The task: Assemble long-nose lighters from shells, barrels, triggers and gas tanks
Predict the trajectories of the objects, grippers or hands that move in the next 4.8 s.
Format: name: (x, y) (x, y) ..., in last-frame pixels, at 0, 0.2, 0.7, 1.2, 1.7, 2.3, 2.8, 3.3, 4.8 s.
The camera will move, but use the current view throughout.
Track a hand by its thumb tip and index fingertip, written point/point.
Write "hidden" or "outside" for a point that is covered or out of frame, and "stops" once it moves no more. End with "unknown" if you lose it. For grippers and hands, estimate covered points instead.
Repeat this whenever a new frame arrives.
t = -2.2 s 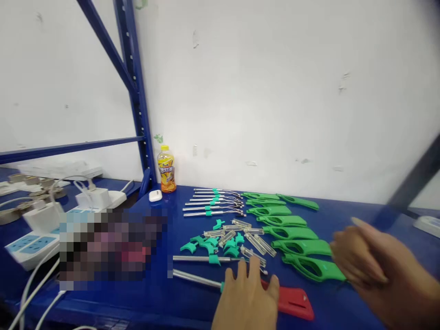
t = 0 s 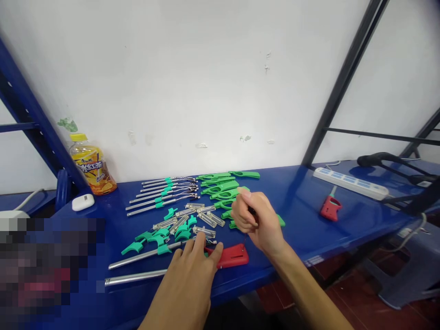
small dark-handled screwdriver: (252, 213) (253, 218) (253, 217) (254, 217) (254, 216) (242, 215) (249, 227) (259, 221) (257, 221)
left hand: (200, 267)/(220, 244) (201, 265)/(220, 243) (197, 273)/(221, 245) (200, 270)/(221, 243) (204, 263)/(221, 243) (205, 262)/(221, 244) (207, 261)/(222, 241) (206, 263)/(222, 241) (208, 260)/(222, 240)
right hand: (240, 188)/(255, 226) (238, 191)/(253, 229) (233, 196)/(243, 225) (237, 211)/(224, 208) (248, 211)/(227, 198) (238, 207)/(223, 203) (247, 222)/(227, 215) (240, 224)/(245, 234) (257, 208)/(247, 222)

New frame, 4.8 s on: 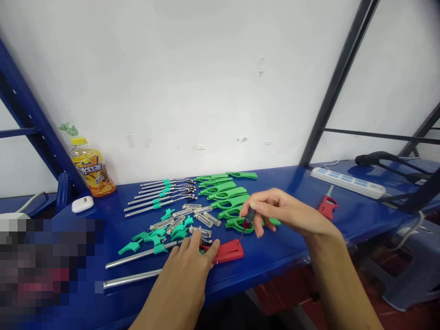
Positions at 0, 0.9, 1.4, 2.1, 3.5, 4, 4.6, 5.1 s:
red long-nose lighter: (221, 253) (221, 253) (222, 250) (222, 249) (222, 250) (217, 252) (209, 251) (209, 227)
small dark-handled screwdriver: (248, 219) (249, 221) (250, 221) (249, 216) (250, 216) (252, 211) (269, 185) (247, 225)
left hand: (202, 259)/(217, 239) (201, 254)/(217, 241) (202, 251)/(218, 237) (202, 253)/(218, 238) (204, 254)/(218, 238) (179, 286)/(212, 243) (167, 269)/(195, 245) (175, 227)/(187, 212)
right hand: (247, 206)/(239, 221) (246, 207)/(243, 216) (244, 219)/(250, 212) (237, 203)/(242, 216) (233, 224)/(245, 220) (234, 220)/(246, 218) (255, 181)/(259, 199) (225, 254)/(225, 244)

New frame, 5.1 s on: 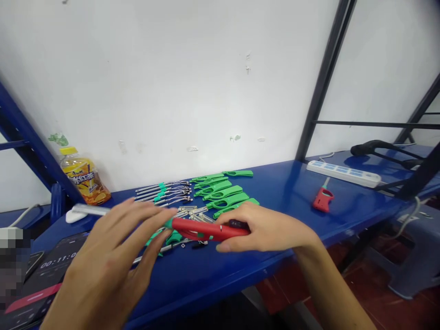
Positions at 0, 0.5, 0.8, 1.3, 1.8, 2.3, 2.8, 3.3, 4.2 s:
red long-nose lighter: (198, 229) (189, 208) (180, 212) (155, 208) (163, 212) (168, 211) (170, 212) (172, 213) (203, 226)
small dark-handled screwdriver: (237, 225) (215, 221) (221, 220) (231, 218) (249, 204) (246, 207) (245, 206) (246, 185) hidden
left hand: (162, 231)/(174, 215) (191, 223)/(176, 193) (199, 222)/(172, 197) (166, 200)/(166, 191) (170, 196)/(176, 208) (175, 199)/(182, 208) (177, 200)/(182, 202) (180, 203)/(184, 204) (196, 239)/(217, 213)
right hand: (215, 255)/(216, 245) (196, 235)/(199, 231) (185, 241)/(176, 221) (199, 218)/(202, 231) (220, 199)/(225, 216) (217, 201)/(228, 221) (216, 202)/(225, 220) (233, 181)/(223, 188) (212, 190)/(213, 200)

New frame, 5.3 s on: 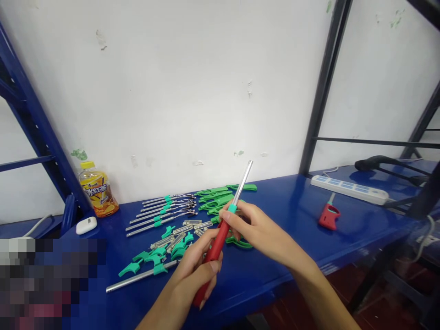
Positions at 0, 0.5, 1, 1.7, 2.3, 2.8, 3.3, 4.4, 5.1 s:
red long-nose lighter: (218, 243) hidden (260, 218) (297, 192) (290, 201) (291, 213) (287, 217) stops
metal barrel with teal collar and wires: (159, 269) (159, 269) (159, 269) (159, 269) (159, 269) (159, 269) (159, 269) (149, 270) (138, 280)
green open shell half: (241, 244) (241, 244) (241, 244) (241, 244) (241, 244) (241, 244) (241, 244) (249, 239) (244, 266)
left hand: (221, 257)/(225, 232) (230, 260)/(235, 243) (236, 255)/(235, 240) (236, 260)/(234, 236) (226, 249)/(232, 249) (200, 246)/(213, 247) (162, 252)/(171, 252) (136, 280)/(155, 268) (131, 289)/(145, 278)
right hand: (217, 210)/(221, 223) (241, 186)/(256, 206) (218, 210)/(224, 208) (237, 188)/(244, 203) (280, 194)/(284, 191) (289, 200)/(296, 205) (262, 212)/(268, 214) (261, 223)/(260, 221) (263, 273)/(253, 253)

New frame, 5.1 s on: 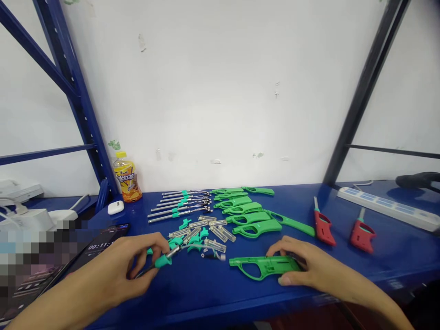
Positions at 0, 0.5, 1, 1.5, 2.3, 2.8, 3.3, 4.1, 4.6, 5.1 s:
small dark-handled screwdriver: hidden (298, 261) (285, 272) (284, 267) stops
metal barrel with teal collar and wires: (163, 261) (188, 279) (205, 292) (200, 285) (200, 286) (209, 283) (208, 283) (207, 282) (199, 285) (207, 278)
green open shell half: (268, 267) (267, 272) (252, 285) (250, 282) (250, 283) (250, 277) stops
left hand: (153, 269)/(165, 262) (174, 287)/(190, 278) (197, 295)/(212, 286) (188, 287)/(208, 280) (191, 290)/(209, 277) (195, 290)/(210, 280) (193, 290)/(209, 287) (186, 281)/(206, 284) (181, 278)/(206, 280) (198, 283)/(206, 281)
right hand: (278, 279)/(268, 258) (277, 284)/(266, 263) (262, 303)/(252, 276) (259, 295)/(251, 273) (259, 292)/(253, 272) (258, 290)/(252, 270) stops

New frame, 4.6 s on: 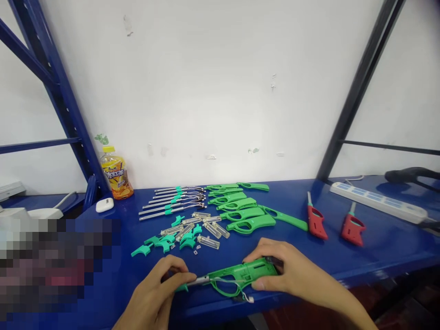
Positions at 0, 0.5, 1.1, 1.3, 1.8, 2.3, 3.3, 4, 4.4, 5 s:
small dark-handled screwdriver: (276, 262) (275, 263) hidden hidden hidden hidden (270, 279) (270, 277) stops
metal barrel with teal collar and wires: (191, 284) (199, 277) (199, 277) (200, 274) (200, 276) (200, 276) (183, 281) stops
green open shell half: (243, 276) (243, 275) (242, 272) (239, 270) (234, 274) stops
teal plastic trigger: (141, 250) (141, 250) (141, 250) (141, 250) (141, 250) (141, 250) hidden hidden hidden (185, 264)
left hand: (173, 278)/(198, 279) (190, 282)/(198, 280) (190, 284)/(200, 276) (190, 283)/(200, 273) (188, 284)/(201, 272) (189, 284)/(201, 274) (170, 235)/(171, 240) (155, 243)/(165, 239) (151, 241)/(159, 241) (173, 259)/(176, 265)
right hand: (251, 288)/(245, 268) (250, 287)/(245, 267) (253, 279)/(246, 263) (247, 294)/(247, 281) (240, 288)/(244, 288) (240, 274)/(243, 276) (243, 274)/(240, 279) (246, 274)/(241, 281) (243, 272)/(241, 279) (242, 272)/(242, 278)

